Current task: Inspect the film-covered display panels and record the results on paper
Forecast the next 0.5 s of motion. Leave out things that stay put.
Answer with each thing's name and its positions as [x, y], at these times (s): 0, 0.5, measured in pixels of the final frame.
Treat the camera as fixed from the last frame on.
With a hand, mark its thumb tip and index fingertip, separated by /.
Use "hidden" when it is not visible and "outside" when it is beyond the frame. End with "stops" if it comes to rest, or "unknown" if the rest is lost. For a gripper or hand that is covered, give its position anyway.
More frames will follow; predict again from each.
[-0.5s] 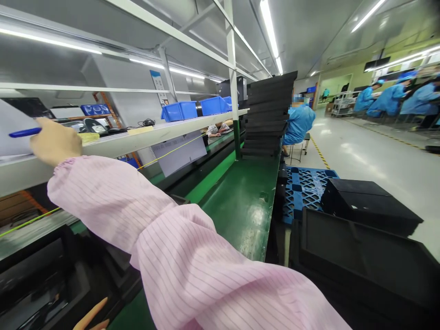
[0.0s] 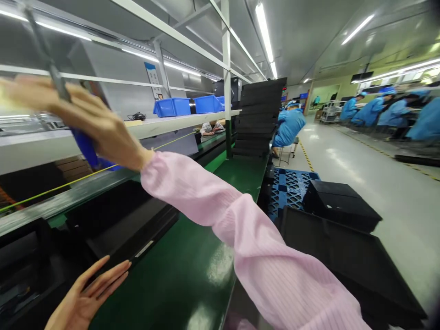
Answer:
white printed record form: [90, 228] [170, 325]
yellow handwritten note: [139, 209] [193, 279]
blue ballpoint pen: [143, 212] [222, 271]

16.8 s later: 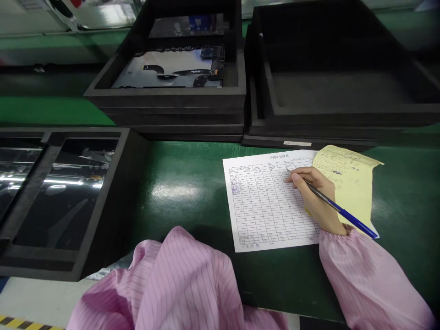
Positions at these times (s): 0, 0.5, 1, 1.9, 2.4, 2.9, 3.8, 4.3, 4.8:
yellow handwritten note: [347, 183] [347, 183] [347, 183] [335, 183] [336, 201] [336, 203] [310, 200] [316, 204] [316, 204]
blue ballpoint pen: [331, 204] [338, 196] [419, 200] [388, 192] [404, 207] [396, 202] [380, 191] stops
right hand: [291, 175]/[289, 173] [292, 174]/[288, 179] [430, 180]/[390, 194] [373, 177]/[372, 168] [355, 195]/[350, 183] unknown

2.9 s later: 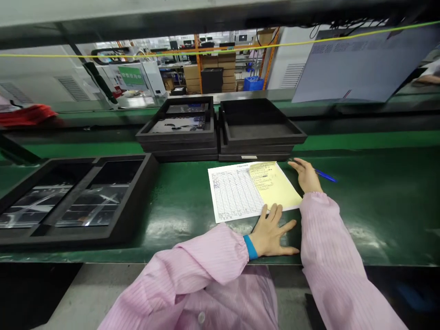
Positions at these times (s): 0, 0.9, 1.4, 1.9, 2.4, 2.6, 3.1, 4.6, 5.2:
yellow handwritten note: [274, 185] [257, 182] stops
blue ballpoint pen: [294, 176] [282, 169] [281, 171] [282, 171] [280, 167] [283, 172] [286, 176] [265, 169] [274, 172]

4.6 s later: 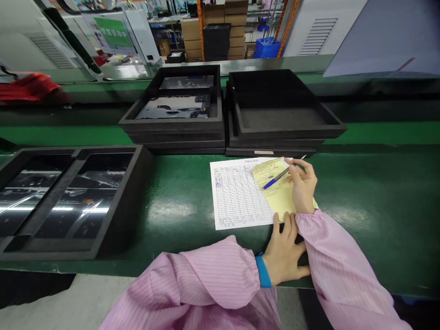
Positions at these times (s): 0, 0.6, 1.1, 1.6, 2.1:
blue ballpoint pen: [285, 171] [298, 178] [299, 175] [302, 179] [301, 181]
right hand: [290, 165]/[292, 162] [289, 170]/[285, 161] [275, 172]/[283, 178] [277, 176]/[291, 187] [274, 180]/[287, 185]

